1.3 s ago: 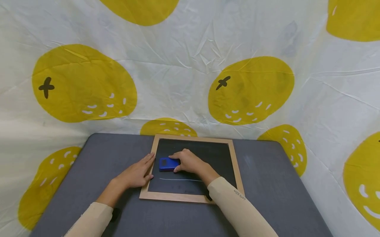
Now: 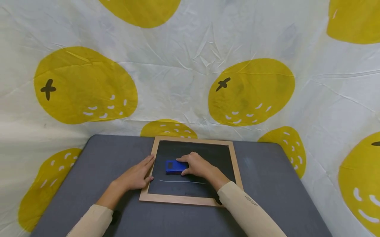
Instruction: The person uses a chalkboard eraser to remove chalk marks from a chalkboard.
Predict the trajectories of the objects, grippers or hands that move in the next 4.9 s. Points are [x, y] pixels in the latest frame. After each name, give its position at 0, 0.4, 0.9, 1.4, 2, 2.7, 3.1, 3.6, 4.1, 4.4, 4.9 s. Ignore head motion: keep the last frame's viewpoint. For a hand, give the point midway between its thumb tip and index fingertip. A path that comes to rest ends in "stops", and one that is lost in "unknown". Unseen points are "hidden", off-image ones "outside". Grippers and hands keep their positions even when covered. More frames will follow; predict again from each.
blue chalkboard eraser: [176, 167] [190, 168] [208, 168] [220, 170] [217, 170] [196, 168] [183, 166] [171, 162] [164, 158] [164, 158] [170, 166]
right hand: [182, 168] [196, 169] [215, 169] [226, 172] [222, 171] [201, 169] [187, 168] [175, 163] [168, 159] [169, 160] [175, 166]

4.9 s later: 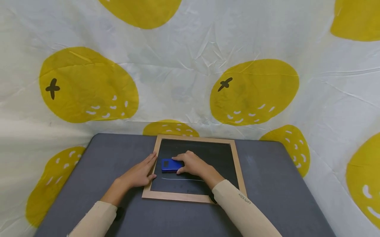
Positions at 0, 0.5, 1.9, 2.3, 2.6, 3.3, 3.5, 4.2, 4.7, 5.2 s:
blue chalkboard eraser: [172, 166] [183, 167] [221, 170] [222, 173] [223, 179] [220, 184] [215, 184] [191, 183] [174, 183] [163, 180]
right hand: [177, 166] [189, 169] [228, 172] [229, 174] [229, 180] [226, 185] [220, 185] [196, 184] [178, 183] [168, 180]

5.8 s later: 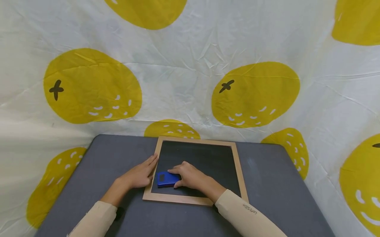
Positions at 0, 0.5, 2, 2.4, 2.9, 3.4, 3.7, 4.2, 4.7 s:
blue chalkboard eraser: [169, 179] [185, 178] [221, 181] [205, 180] [179, 178] [166, 175] [166, 176] [171, 178] [189, 178]
right hand: [173, 180] [190, 179] [226, 183] [209, 181] [184, 179] [171, 176] [170, 177] [176, 179] [194, 179]

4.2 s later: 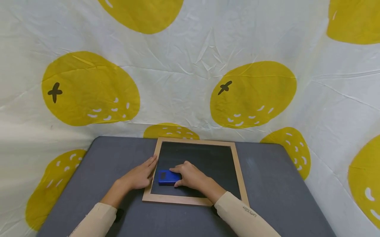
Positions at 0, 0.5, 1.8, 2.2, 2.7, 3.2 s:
blue chalkboard eraser: [170, 178] [188, 178] [222, 174] [232, 164] [253, 160] hidden
right hand: [175, 179] [193, 179] [228, 176] [239, 167] [258, 163] unknown

